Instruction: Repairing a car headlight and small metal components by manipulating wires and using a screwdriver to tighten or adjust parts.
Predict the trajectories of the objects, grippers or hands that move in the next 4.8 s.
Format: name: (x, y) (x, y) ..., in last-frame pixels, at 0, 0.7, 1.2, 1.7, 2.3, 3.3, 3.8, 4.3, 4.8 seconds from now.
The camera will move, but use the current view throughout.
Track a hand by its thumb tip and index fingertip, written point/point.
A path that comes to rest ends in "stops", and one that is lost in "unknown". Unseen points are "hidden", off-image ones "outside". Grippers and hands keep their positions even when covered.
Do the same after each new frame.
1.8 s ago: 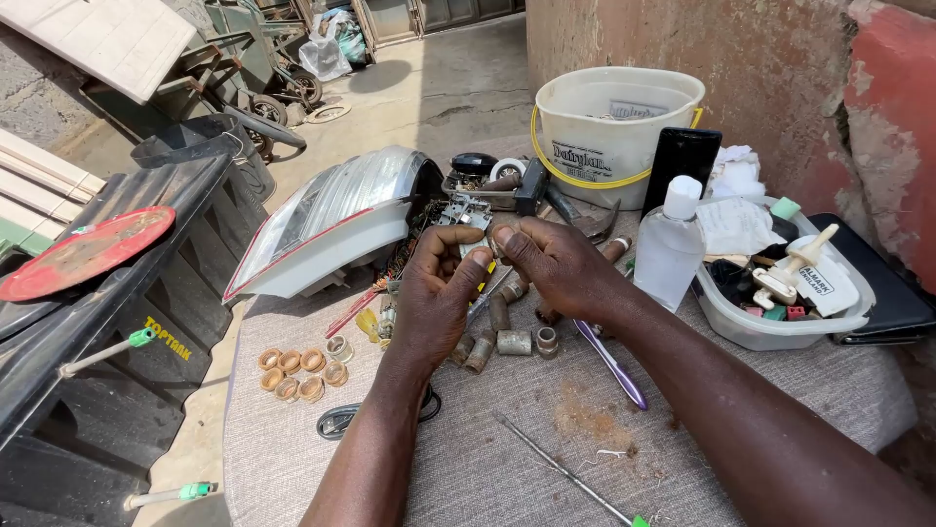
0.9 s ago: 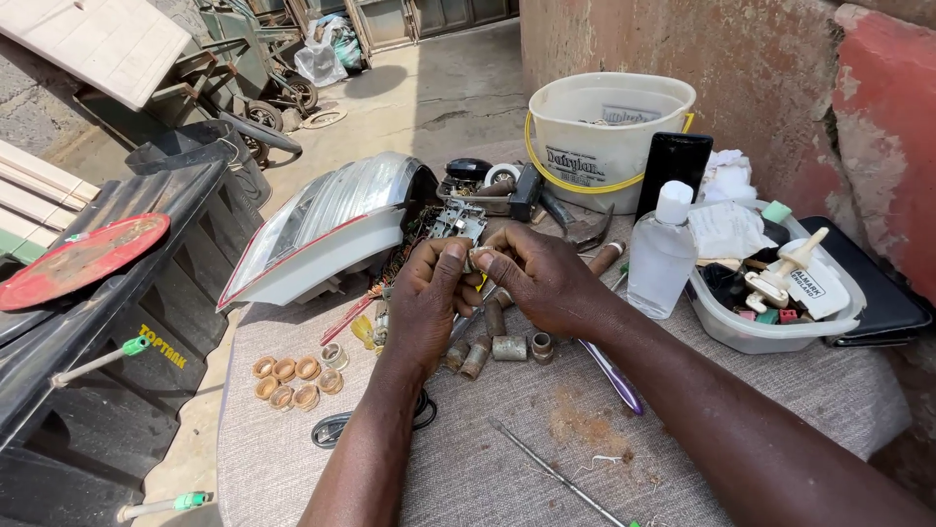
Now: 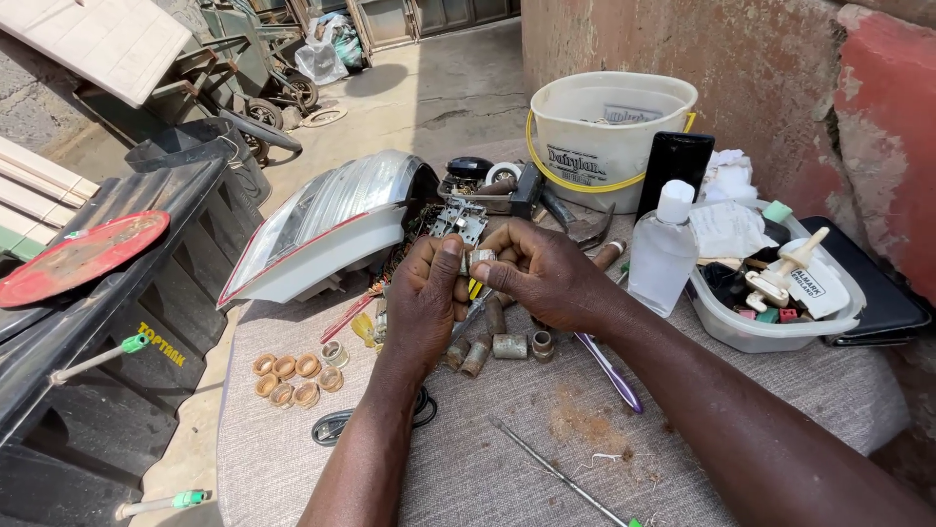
right hand: (478, 261)/(482, 258) (474, 254)/(478, 267) (479, 259)/(487, 270) (492, 234)/(490, 284) (478, 247)/(484, 287) (468, 271)/(474, 255) (479, 257)/(482, 266) (486, 239)/(485, 279) (480, 246)/(479, 266)

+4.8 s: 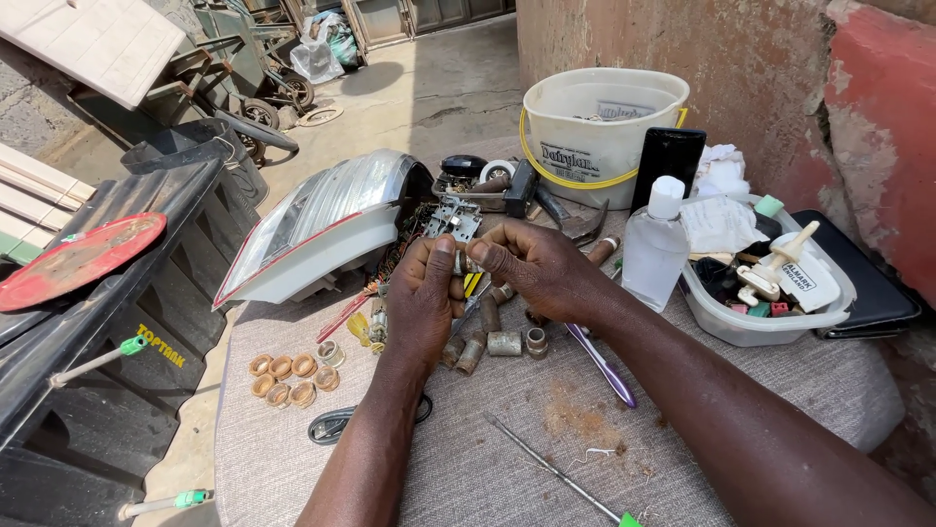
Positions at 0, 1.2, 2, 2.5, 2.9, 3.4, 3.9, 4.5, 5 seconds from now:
threaded metal fitting with white tape: (472, 262) (479, 260) (483, 261) (491, 245) (493, 243) hidden hidden hidden hidden
left hand: (441, 238)/(466, 250) (441, 239)/(464, 250) (439, 237)/(465, 250) (414, 233)/(456, 251) (424, 236)/(467, 253) (436, 231)/(443, 253) (438, 227)/(432, 262) (453, 234)/(452, 266) (404, 253)/(393, 279)
right hand: (476, 242)/(476, 262) (477, 272)/(477, 247) (474, 268)/(477, 244) (482, 255)/(490, 236) (482, 249)/(488, 233) (475, 280)/(469, 271) (466, 304)/(450, 281) (491, 269)/(484, 260) (498, 243)/(491, 240)

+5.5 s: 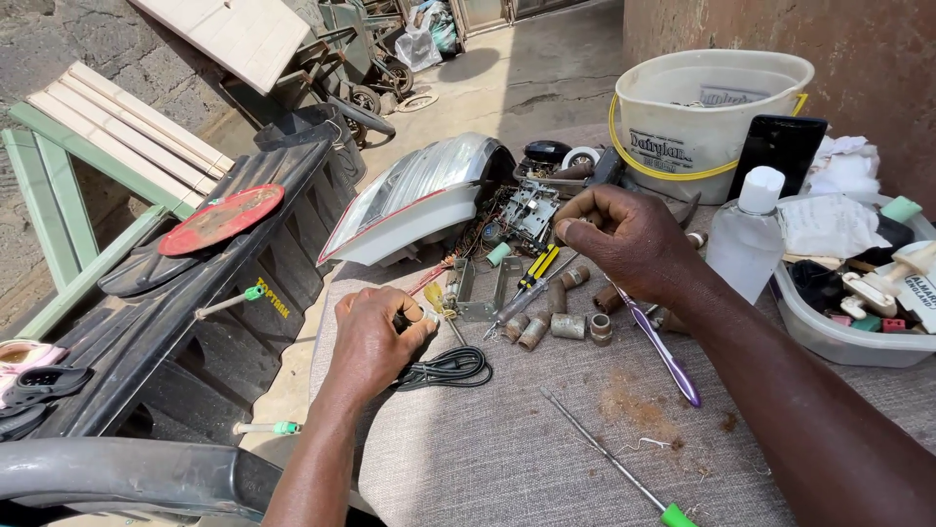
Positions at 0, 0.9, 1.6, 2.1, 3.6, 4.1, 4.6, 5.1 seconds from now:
threaded metal fitting with white tape: hidden (609, 193) (600, 197) hidden hidden (548, 352) (561, 356) (561, 356)
grey metal pipe coupling: (567, 326) (567, 326) (567, 326) (571, 320) (499, 257) (495, 259) (507, 259) (503, 246)
left hand: (432, 325)/(420, 327) (541, 241)/(538, 243) (539, 268)/(541, 258) (569, 337)/(581, 313) (497, 221)/(506, 244) (490, 216)/(497, 248) (516, 235)/(509, 240) (516, 250)/(506, 233)
right hand: (567, 222)/(559, 221) (593, 191)/(597, 184) (585, 199)/(591, 187) (587, 200)/(590, 191) (542, 289)/(549, 281) (550, 353)/(551, 342) (556, 283)/(552, 286) (554, 336)/(536, 343)

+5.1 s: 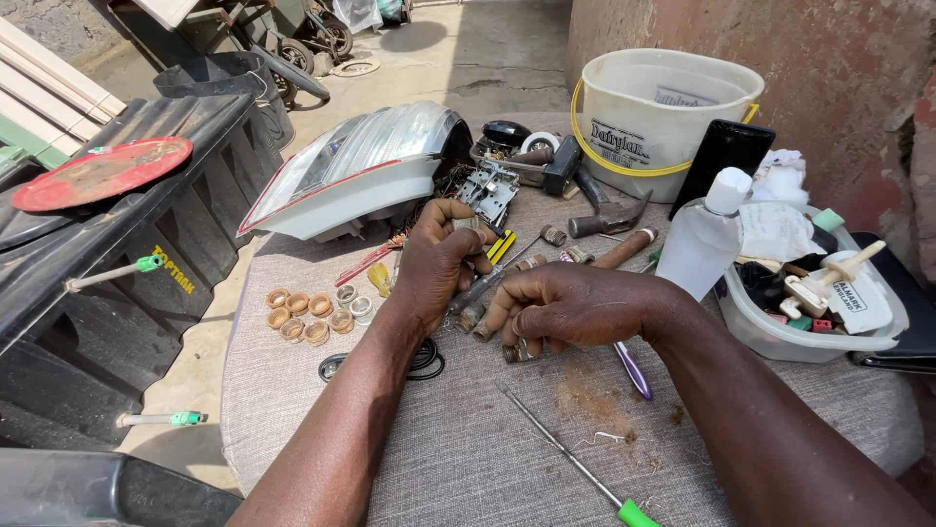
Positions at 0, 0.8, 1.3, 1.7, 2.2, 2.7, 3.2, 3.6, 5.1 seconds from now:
grey metal pipe coupling: (467, 230) (478, 233) (503, 260) (502, 267) (521, 283) (522, 299) (527, 302) (527, 305) (501, 273)
green-handled screwdriver: (576, 463) (576, 463) (593, 484) (647, 387) (644, 373) (651, 374) (648, 390) (656, 401) (691, 401)
left hand: (480, 235)/(468, 215) (488, 241)/(488, 206) (527, 276)/(538, 238) (536, 278)/(538, 269) (553, 299)/(534, 284) (547, 307)/(532, 304) (555, 313)/(531, 312) (558, 318)/(529, 312) (497, 212)/(504, 270)
right hand: (518, 330)/(498, 337) (498, 271)/(494, 278) (629, 518)/(643, 511) (672, 414)/(654, 384) (669, 393)/(642, 363) (668, 407)/(646, 363) (672, 414)/(647, 375) (664, 418)/(640, 381) (577, 356)/(610, 334)

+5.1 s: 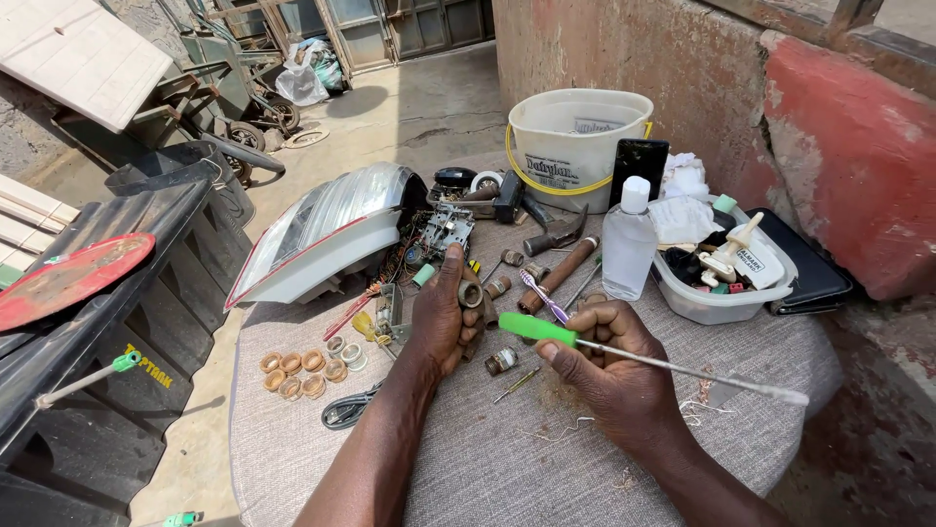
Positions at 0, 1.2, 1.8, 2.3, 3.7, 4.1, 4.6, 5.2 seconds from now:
grey metal pipe coupling: (469, 294) (451, 289) (452, 287) (468, 300) (476, 305) (477, 306) (478, 308) (463, 300)
green-handled screwdriver: (622, 353) (560, 395) (519, 408) stops
purple and white toothbrush: (546, 299) (546, 299) (546, 299) (551, 303) (540, 360) (546, 372) (549, 376) (531, 370)
left hand: (457, 244)/(473, 292) (438, 241)/(456, 277) (438, 242)/(455, 282) (452, 246)/(478, 289) (470, 253)/(484, 295) (480, 249)/(493, 292) (500, 258)/(489, 291) (458, 251)/(478, 292)
right hand: (547, 351)/(570, 327) (502, 420)/(513, 429) (542, 406)/(572, 429) (552, 321)/(565, 303) (525, 365)/(514, 337) (527, 344)/(511, 360) (521, 347)/(499, 354) (510, 373)/(475, 346)

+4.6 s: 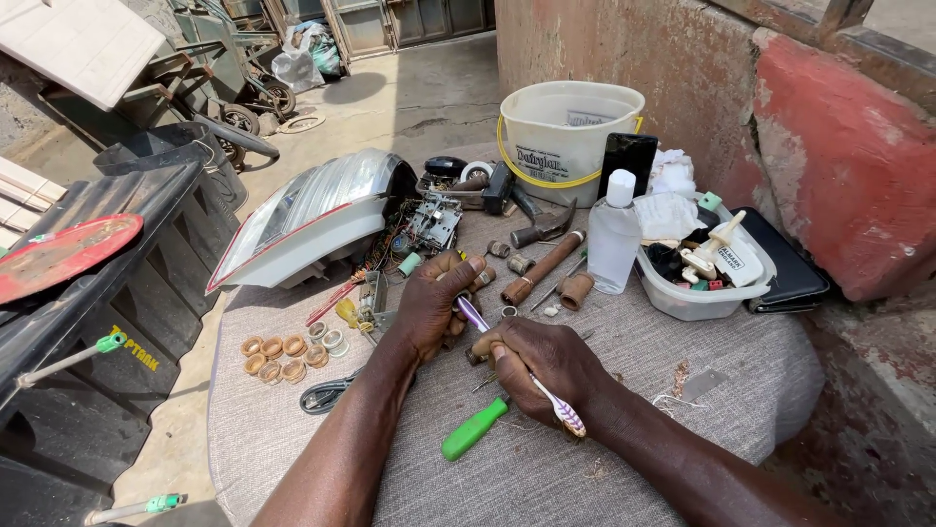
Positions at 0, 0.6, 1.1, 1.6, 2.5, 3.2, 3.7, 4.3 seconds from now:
grey metal pipe coupling: (461, 300) (447, 292) (429, 279) (413, 267) (415, 243) (353, 229) (461, 253) (462, 253)
green-handled screwdriver: (490, 416) (490, 416) (490, 416) (490, 416) (490, 416) (490, 416) (490, 416) (470, 406)
purple and white toothbrush: (524, 370) (508, 364) (480, 321) (447, 270) (452, 264) (449, 265) (518, 308) (541, 294)
left hand: (485, 251)/(473, 283) (443, 243)/(462, 284) (422, 224)/(435, 216) (374, 208)/(408, 219) (334, 210)/(417, 205) (334, 186)/(376, 216) (501, 235)/(474, 253) (500, 238)/(470, 257)
right hand: (500, 341)/(479, 347) (489, 366)/(456, 338) (490, 333)/(468, 298) (458, 286)/(476, 314) (463, 290)/(461, 290) (474, 277)/(480, 306) (537, 312)/(551, 313) (473, 442)/(457, 434)

